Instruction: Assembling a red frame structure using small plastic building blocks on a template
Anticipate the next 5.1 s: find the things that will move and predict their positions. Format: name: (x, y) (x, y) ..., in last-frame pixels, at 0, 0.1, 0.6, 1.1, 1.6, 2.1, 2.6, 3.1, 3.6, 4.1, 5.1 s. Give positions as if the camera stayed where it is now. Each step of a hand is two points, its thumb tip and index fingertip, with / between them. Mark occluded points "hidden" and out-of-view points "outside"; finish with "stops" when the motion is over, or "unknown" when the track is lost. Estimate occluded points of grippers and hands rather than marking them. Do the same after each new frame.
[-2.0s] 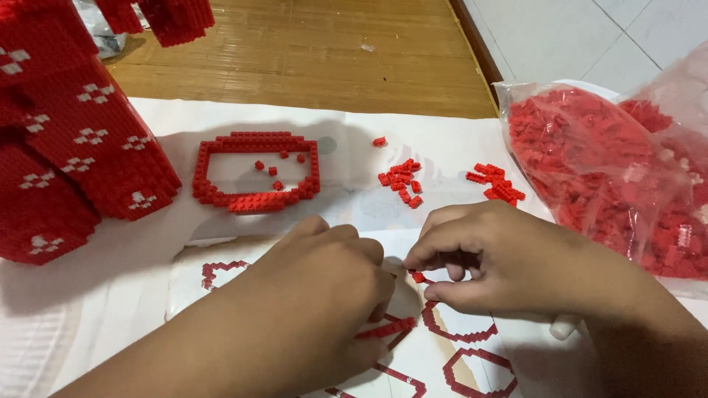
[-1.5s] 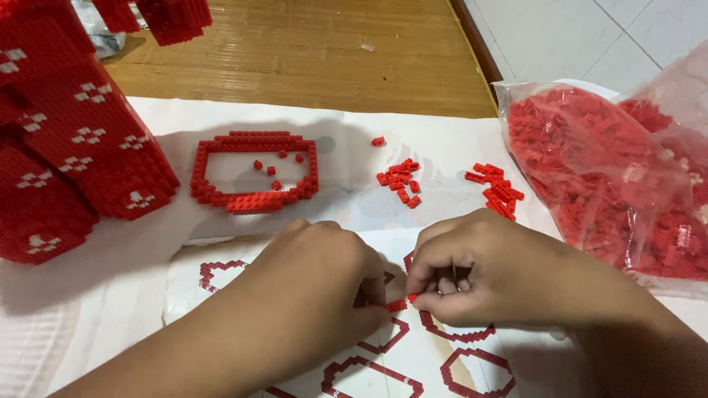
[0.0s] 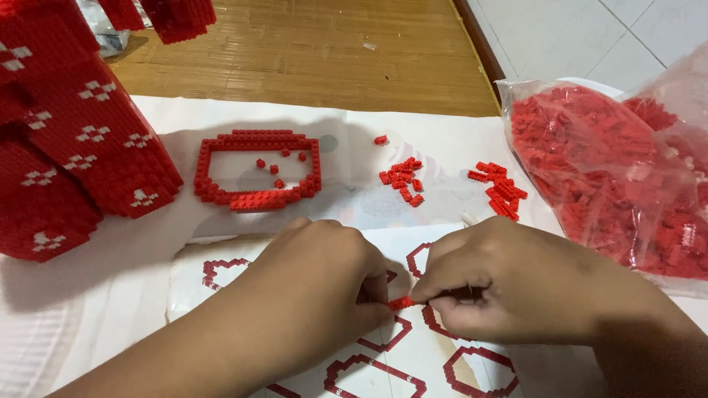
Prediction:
L-shaped red block frame section: (387, 308) (388, 308) (375, 334) (365, 338) (382, 318) (390, 319) (393, 309) (369, 321) (343, 334) (351, 336) (389, 311)
long red brick: hidden hidden hidden hidden hidden hidden (496, 179) (494, 206) (476, 203) (417, 282) (406, 303)
left hand: (364, 311)/(357, 332) (363, 310)/(354, 327) (352, 355)/(324, 356) (317, 340)/(252, 322) (356, 392)/outside (414, 396)/outside (374, 387)/(362, 396) (341, 343)/(339, 339) (314, 366)/(297, 344) (330, 345)/(313, 321) (370, 323)/(357, 331)
right hand: (449, 300)/(417, 314) (453, 306)/(447, 323) (418, 315)/(418, 307) (418, 302)/(483, 288) (439, 310)/(404, 292) (435, 229)/(413, 196) (495, 182)/(485, 191) (506, 214)/(511, 228) (483, 220)/(477, 224) (422, 292)/(407, 283) (416, 306)/(412, 305)

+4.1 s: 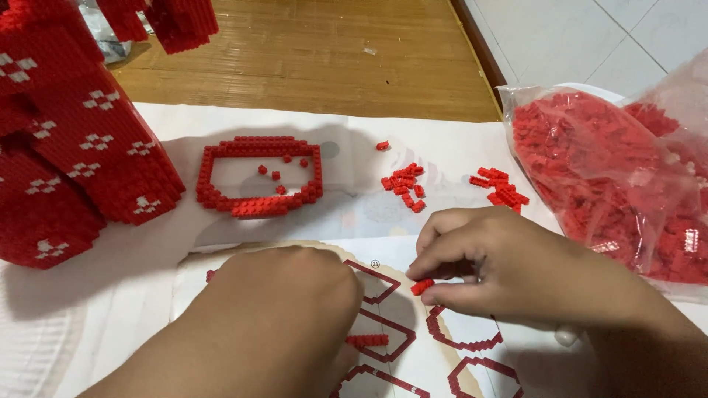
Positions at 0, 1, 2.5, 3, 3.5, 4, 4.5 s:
L-shaped red block frame section: (356, 341) (394, 315) (393, 316) (369, 323) (388, 350) (420, 362) (455, 358)
small white mallet: (525, 287) (525, 287) (525, 287) (525, 287) (547, 327) (565, 360) (580, 386)
long red brick: (421, 286) (411, 307) (408, 308) hidden hidden hidden hidden
left hand: (335, 350)/(318, 325) (375, 327)/(362, 335) (375, 319)/(363, 340) (350, 321)/(380, 297) (342, 341)/(350, 332) (361, 360)/(360, 346) (380, 354)/(371, 353)
right hand: (427, 296)/(412, 287) (421, 310)/(417, 309) (428, 303)/(419, 315) (428, 290)/(414, 281) (483, 260)/(518, 258) (565, 284)/(567, 244) (598, 396)/(578, 358)

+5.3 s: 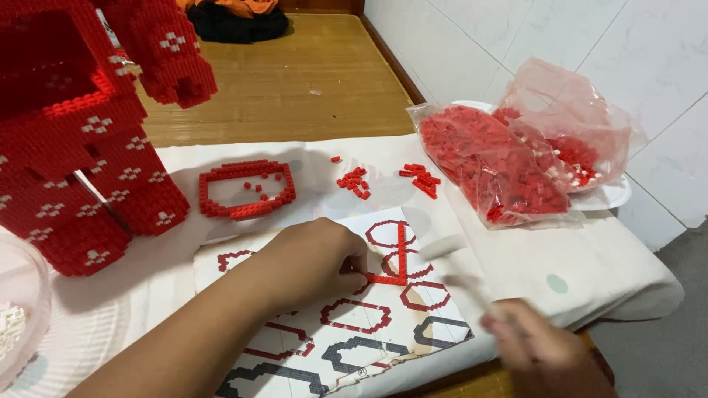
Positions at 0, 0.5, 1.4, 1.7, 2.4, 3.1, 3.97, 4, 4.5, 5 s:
L-shaped red block frame section: (399, 274) (400, 269) (388, 307) (386, 311) (386, 309) (387, 308) (372, 300) (372, 300) (380, 280) (372, 304)
small white mallet: (473, 290) (418, 298) (461, 295) (438, 315) (479, 285) (454, 300) (419, 236) stops
left hand: (351, 281)/(348, 287) (352, 287)/(354, 292) (368, 309)/(371, 307) (372, 312)/(369, 313) (369, 311)/(368, 313) (371, 310)/(368, 311) (325, 294)/(292, 291) (327, 295)/(288, 293) (348, 306)/(342, 314) (313, 316)/(299, 318)
right hand: (489, 324)/(480, 339) (455, 327)/(451, 331) (500, 328)/(491, 341) (479, 338)/(475, 355) (497, 321)/(496, 333) (493, 331)/(492, 344) (432, 251)/(452, 252) (434, 252)/(447, 252) (407, 264)/(395, 267) (408, 264)/(396, 264)

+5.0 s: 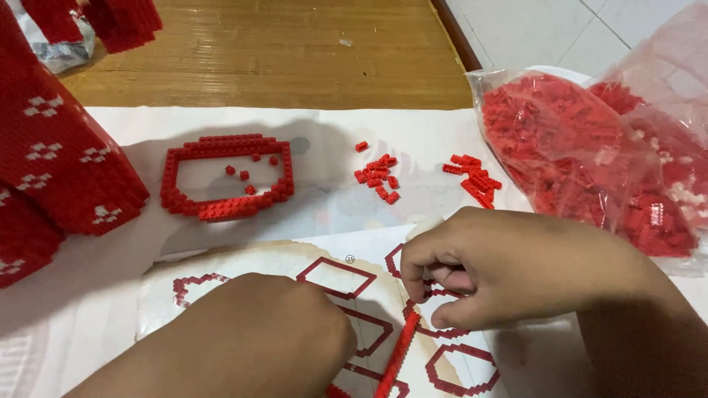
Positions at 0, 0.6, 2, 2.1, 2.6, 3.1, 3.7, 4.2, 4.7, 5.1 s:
L-shaped red block frame section: (389, 374) (365, 263) (403, 332) (395, 341) (400, 325) (397, 326) (357, 346) (327, 237) (345, 298) (388, 364)
left hand: (304, 377)/(285, 378) (379, 283)/(380, 308) (380, 369)/(362, 368) (377, 381)/(356, 374) (391, 337)/(356, 298) (385, 351)/(380, 327) (329, 345)/(335, 340) (315, 257)/(349, 265) (318, 331)/(362, 316) outside
right hand: (448, 319)/(431, 312) (424, 274)/(410, 248) (431, 332)/(426, 334) (427, 329)/(424, 337) (418, 328)/(362, 298) (434, 324)/(360, 296) (415, 306)/(409, 307) (411, 220)/(408, 230) (419, 269)/(414, 268) (419, 308)/(410, 311)

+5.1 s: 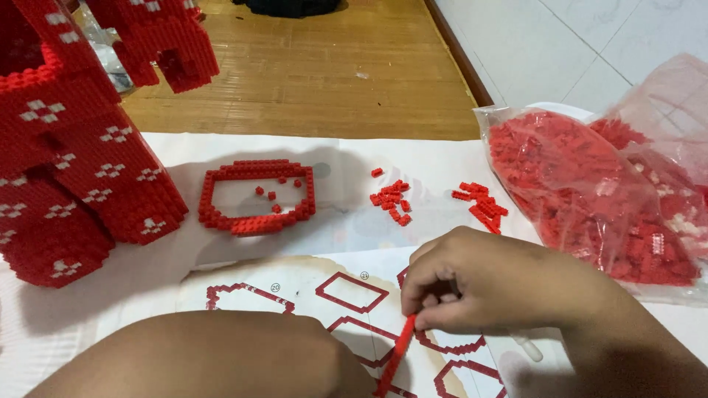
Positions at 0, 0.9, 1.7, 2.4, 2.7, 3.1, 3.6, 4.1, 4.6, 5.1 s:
L-shaped red block frame section: (389, 370) (384, 373) (403, 323) (368, 384) (368, 384) (368, 384) (368, 384) (390, 351) (395, 341) (389, 331)
tiny red brick: (260, 191) (260, 191) (260, 191) (300, 200) (318, 204) (344, 210) (389, 239) (412, 302) (413, 300) (406, 324)
left hand: outside (357, 372)/(362, 392) (387, 382)/(382, 353) (243, 196)/(243, 207) (245, 204)/(235, 212) (339, 209)/(339, 224) (390, 248)/(386, 266) (400, 373)/(375, 339) (390, 346)/(395, 344) (376, 331)/(368, 360)
right hand: (420, 324)/(413, 327) (421, 321)/(364, 298) (438, 208)/(431, 198) (419, 214)/(415, 207) (419, 214)/(414, 209) (391, 262)/(384, 216) (388, 256)/(389, 240) (423, 303)/(406, 305) (426, 302)/(414, 311) (416, 327)/(416, 334)

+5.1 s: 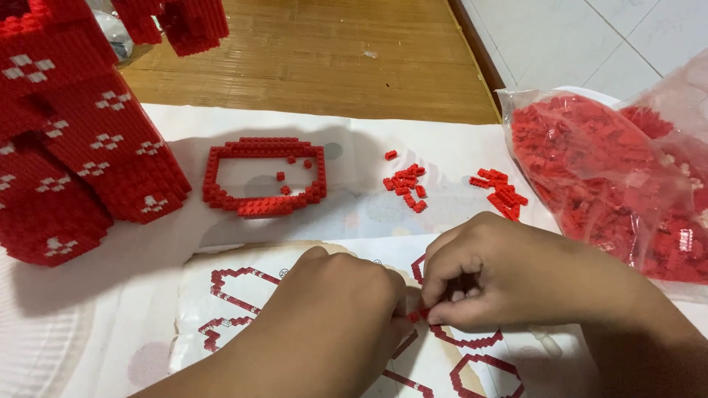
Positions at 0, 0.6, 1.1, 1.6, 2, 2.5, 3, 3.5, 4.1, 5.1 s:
L-shaped red block frame section: (407, 320) (410, 318) (410, 318) (410, 318) (410, 318) (410, 318) (410, 318) (409, 318) (405, 336) (408, 347)
small white mallet: (509, 301) (509, 301) (509, 301) (509, 301) (509, 301) (509, 301) (509, 301) (514, 300) (519, 300) (525, 388)
left hand: (391, 319)/(383, 348) (395, 312)/(375, 346) (395, 315)/(377, 345) (394, 317)/(376, 344) (388, 315)/(377, 339) (384, 321)/(378, 347) (384, 320)/(377, 340) (399, 317)/(384, 334) (385, 348)/(376, 352) (391, 352)/(382, 355)
right hand: (435, 316)/(434, 324) (434, 314)/(435, 323) (439, 312)/(440, 320) (441, 313)/(443, 321) (441, 314)/(448, 319) (437, 310)/(448, 320) (443, 313)/(451, 323) (433, 316)/(429, 322) (520, 314)/(528, 298) (538, 391)/(535, 378)

